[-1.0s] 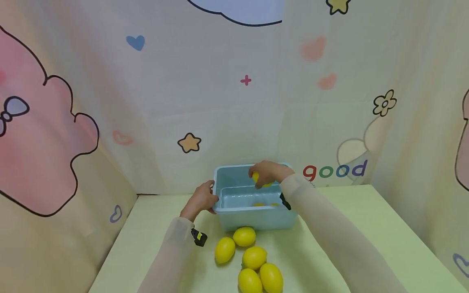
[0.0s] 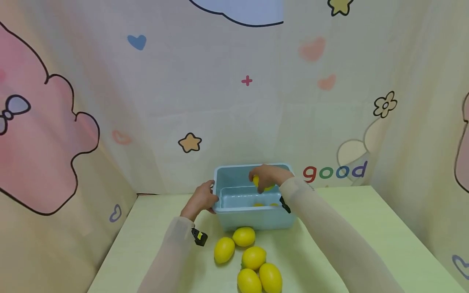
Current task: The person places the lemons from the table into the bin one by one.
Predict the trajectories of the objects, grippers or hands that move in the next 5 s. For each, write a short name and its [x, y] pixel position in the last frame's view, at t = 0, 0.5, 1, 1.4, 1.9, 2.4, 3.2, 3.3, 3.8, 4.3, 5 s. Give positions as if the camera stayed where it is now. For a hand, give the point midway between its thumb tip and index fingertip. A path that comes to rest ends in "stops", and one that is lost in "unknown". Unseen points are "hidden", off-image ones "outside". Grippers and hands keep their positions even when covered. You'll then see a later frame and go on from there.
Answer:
yellow lemon: [262, 182] [264, 189] [241, 195] stops
yellow lemon: [270, 278] [270, 278] [270, 278] [270, 278] [270, 278] [270, 278] [270, 278] [270, 278] [270, 278] [272, 279] [280, 280]
right hand: [256, 184] [257, 183] [256, 182] [257, 180] [260, 187] [259, 201] [262, 233] [262, 237] [261, 258] [264, 275] [270, 286]

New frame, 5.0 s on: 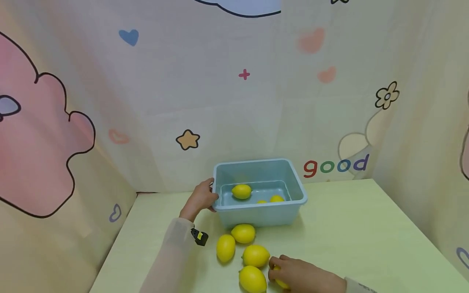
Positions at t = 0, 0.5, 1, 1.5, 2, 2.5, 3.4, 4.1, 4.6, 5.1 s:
yellow lemon: [281, 277] [282, 276] [282, 276] [283, 264] [282, 238] [284, 222] [280, 189] [275, 174] [271, 162] [268, 164]
right hand: [272, 283] [273, 282] [276, 283] [277, 266] [273, 242] [276, 225] [270, 193] [266, 178] [263, 167] [261, 168]

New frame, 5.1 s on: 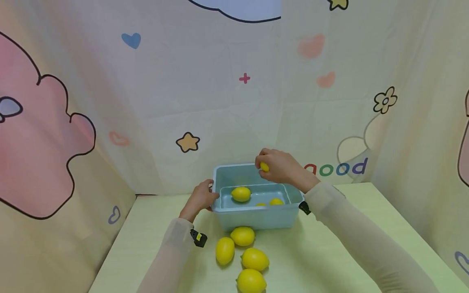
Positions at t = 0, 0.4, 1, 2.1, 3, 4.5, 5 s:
yellow lemon: [267, 166] [266, 167] [265, 170] [265, 174] [275, 196] stops
right hand: [261, 170] [259, 171] [258, 174] [258, 178] [260, 179] [289, 173] [293, 178]

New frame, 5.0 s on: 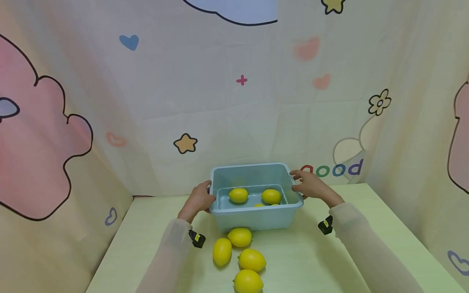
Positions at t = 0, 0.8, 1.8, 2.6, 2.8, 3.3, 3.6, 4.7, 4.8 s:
left hand: [218, 186] [218, 186] [218, 183] [232, 203] [237, 212] [247, 238] [255, 255] [259, 281] [259, 281]

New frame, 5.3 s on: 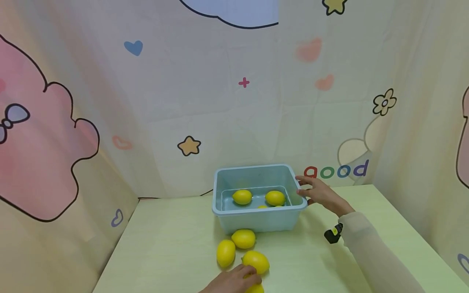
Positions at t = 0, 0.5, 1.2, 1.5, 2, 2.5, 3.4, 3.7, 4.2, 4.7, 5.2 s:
yellow lemon: [252, 287] [250, 288] [247, 289] [246, 290] [241, 272] [237, 252] [237, 220] [237, 207] [235, 187] [234, 174] [237, 169]
left hand: [262, 285] outside outside [257, 287] [250, 267] [247, 247] [248, 218] [247, 206] [244, 188] [243, 175] [245, 171]

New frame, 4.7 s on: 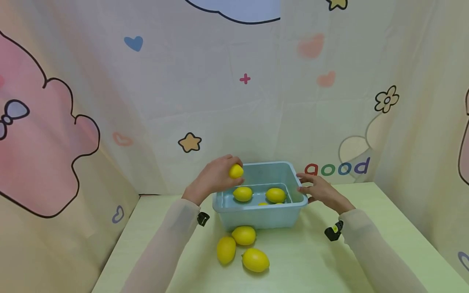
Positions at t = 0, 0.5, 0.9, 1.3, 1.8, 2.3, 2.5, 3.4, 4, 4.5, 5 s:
yellow lemon: [235, 172] [238, 168] [240, 170] [241, 172] [240, 180] [245, 208] stops
left hand: [244, 173] [246, 169] [246, 171] [248, 175] [249, 179] [247, 183] [247, 182] [248, 179] [245, 186] [241, 198] [238, 214]

